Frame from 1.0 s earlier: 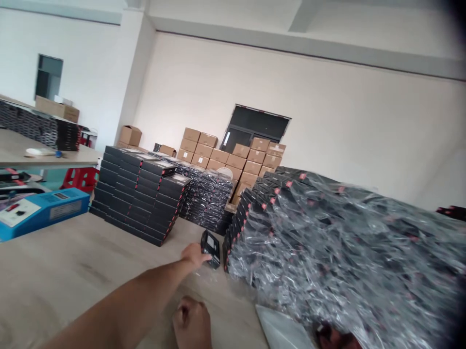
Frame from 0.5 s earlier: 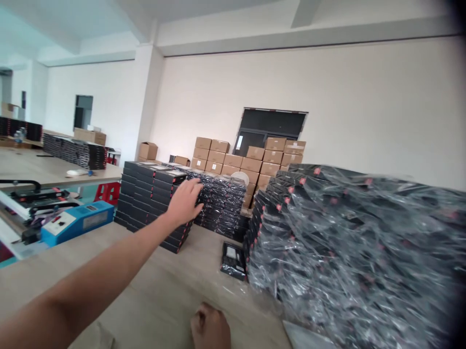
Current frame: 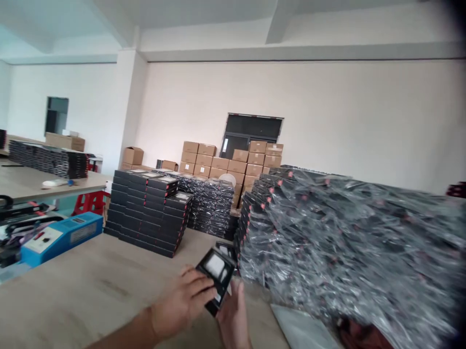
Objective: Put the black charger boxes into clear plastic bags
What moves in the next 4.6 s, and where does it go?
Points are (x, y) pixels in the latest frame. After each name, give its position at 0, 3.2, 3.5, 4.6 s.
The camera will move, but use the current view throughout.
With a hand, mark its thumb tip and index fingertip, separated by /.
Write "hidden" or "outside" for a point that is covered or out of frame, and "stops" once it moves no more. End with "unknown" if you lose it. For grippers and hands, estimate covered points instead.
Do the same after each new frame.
black charger box: (215, 278) outside outside (182, 344)
clear plastic bag: hidden outside outside (220, 321)
left hand: (203, 298)/(220, 290) (194, 306)/(203, 290) (192, 309)/(203, 297) (193, 293)/(190, 303)
right hand: (236, 283)/(219, 275) outside outside (213, 299)/(216, 297)

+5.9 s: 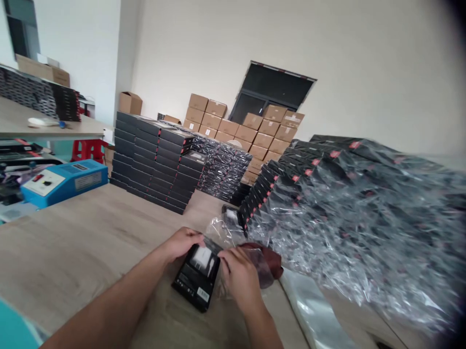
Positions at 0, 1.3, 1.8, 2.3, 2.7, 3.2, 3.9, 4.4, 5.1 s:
black charger box: (198, 274) (204, 289) (198, 306) (200, 278) (203, 280) (200, 285) (201, 278) (204, 270) (206, 268)
clear plastic bag: (224, 242) (236, 295) (228, 271) (222, 251) (238, 262) (230, 255) (230, 242) (225, 239) (227, 240)
left hand: (207, 240)/(205, 249) (207, 227)/(215, 262) (214, 272)/(211, 277) (213, 244)/(204, 252) (212, 255)/(211, 249) (206, 261)/(212, 243) (208, 250)/(215, 241) (206, 240)/(210, 231) (205, 239)/(209, 238)
right hand: (225, 258)/(216, 259) (256, 246)/(253, 246) unknown

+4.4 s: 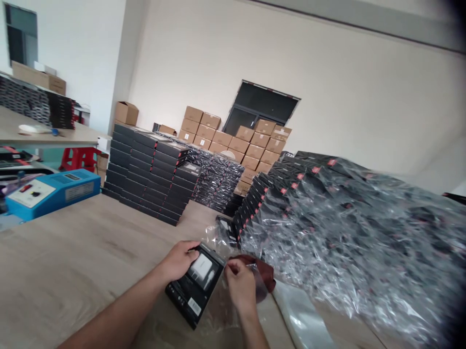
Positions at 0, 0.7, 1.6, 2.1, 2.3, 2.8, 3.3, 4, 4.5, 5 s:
black charger box: (196, 284) (198, 281) (208, 271) (208, 271) (208, 269) (234, 266) (222, 225) (228, 224) stops
black charger box: (189, 169) (189, 169) (189, 169) (189, 169) (189, 169) (189, 169) (189, 169) (189, 169) (205, 189) (207, 267)
clear plastic bag: (217, 250) (219, 251) (212, 251) (208, 272) (209, 272) (225, 281) (214, 239) (228, 230) stops
left hand: (198, 252)/(203, 242) (198, 251)/(202, 250) (192, 286)/(198, 267) (186, 291)/(194, 278) (185, 289)/(192, 279) (199, 282)/(205, 255) (220, 245)/(220, 233) (230, 212)/(223, 209) (210, 205)/(209, 193) (200, 243)/(221, 263)
right hand: (227, 264)/(224, 267) (229, 257)/(227, 261) (210, 296)/(209, 271) (207, 297)/(203, 272) (213, 280)/(214, 260) (249, 255)/(244, 256) (215, 265)/(207, 266) (197, 279)/(193, 283) (214, 261)/(209, 255) (235, 256)/(229, 248)

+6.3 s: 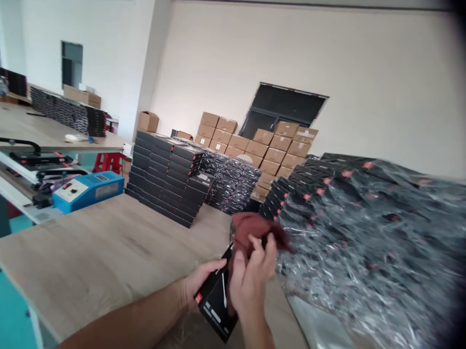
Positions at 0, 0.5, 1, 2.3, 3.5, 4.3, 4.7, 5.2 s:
black charger box: (217, 301) (192, 238) (187, 230) (205, 298) (205, 294) (203, 296) (200, 313) (205, 319)
clear plastic bag: (280, 310) (280, 310) (280, 310) hidden (234, 267) (246, 275) (237, 272) (233, 268)
dark red cloth: (255, 242) (213, 254) (284, 288) (298, 310) stops
left hand: (225, 261)/(238, 284) (193, 228)/(207, 238) (175, 214)/(196, 215) (224, 273)/(228, 271) (221, 273)/(213, 274) (212, 271)/(213, 247) (213, 292)/(221, 280) (217, 301)/(216, 271)
right hand: (239, 255)/(244, 238) (204, 272)/(197, 256) (253, 276)/(253, 264) unknown

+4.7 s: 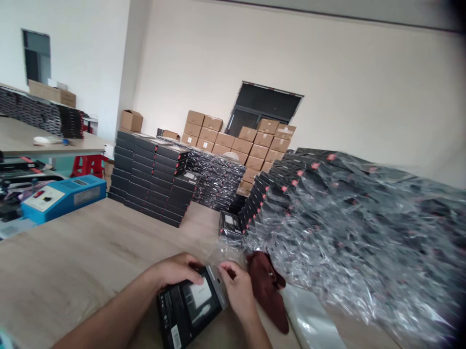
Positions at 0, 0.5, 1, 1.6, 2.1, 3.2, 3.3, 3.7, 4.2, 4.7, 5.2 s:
black charger box: (191, 306) (196, 311) (199, 305) (197, 301) (197, 299) (191, 302) (190, 300) (190, 298) (190, 297) (190, 295) (196, 282)
clear plastic bag: (224, 264) (221, 260) (219, 256) (223, 255) (218, 255) (214, 259) (215, 257) (221, 256) (217, 257) (220, 258) (220, 253)
left hand: (202, 285)/(209, 273) (206, 293)/(205, 265) (208, 288)/(205, 261) (206, 280)/(208, 257) (206, 273)/(205, 260) (201, 277)/(210, 264) (201, 276)/(209, 262) (201, 273)/(207, 258) (199, 271)/(206, 257) (200, 267)/(206, 253) (201, 255)/(204, 241)
right hand: (220, 265)/(218, 268) (224, 259)/(221, 268) (226, 260)/(222, 267) (221, 261)/(220, 273) (223, 262)/(220, 263) (221, 274)/(221, 263) (221, 273)/(220, 265) (231, 263)/(233, 261) (222, 268)/(223, 262) (229, 264)/(230, 272) (226, 268)/(224, 271)

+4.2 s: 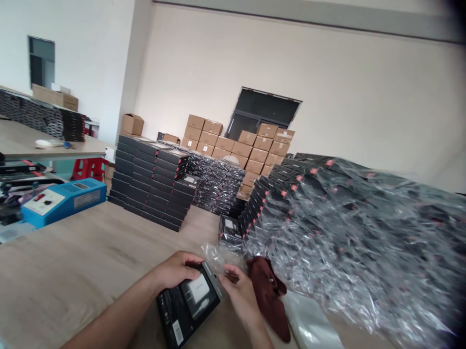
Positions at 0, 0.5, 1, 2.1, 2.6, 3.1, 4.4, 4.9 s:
black charger box: (189, 303) (190, 301) (195, 288) (208, 274) (209, 274) (212, 274) (232, 218) (246, 229)
clear plastic bag: (216, 262) (220, 263) (220, 258) (215, 258) (213, 265) (212, 277) (228, 231) (241, 239)
left hand: (199, 276)/(206, 261) (200, 272)/(205, 258) (201, 259)/(203, 245) (195, 273)/(197, 264) (197, 278)/(199, 264) unknown
right hand: (222, 273)/(222, 267) (229, 269)/(229, 278) (225, 273)/(223, 276) (217, 283)/(216, 267) (214, 284)/(213, 264) (227, 269)/(225, 257) (200, 277)/(193, 291) (200, 283)/(191, 284)

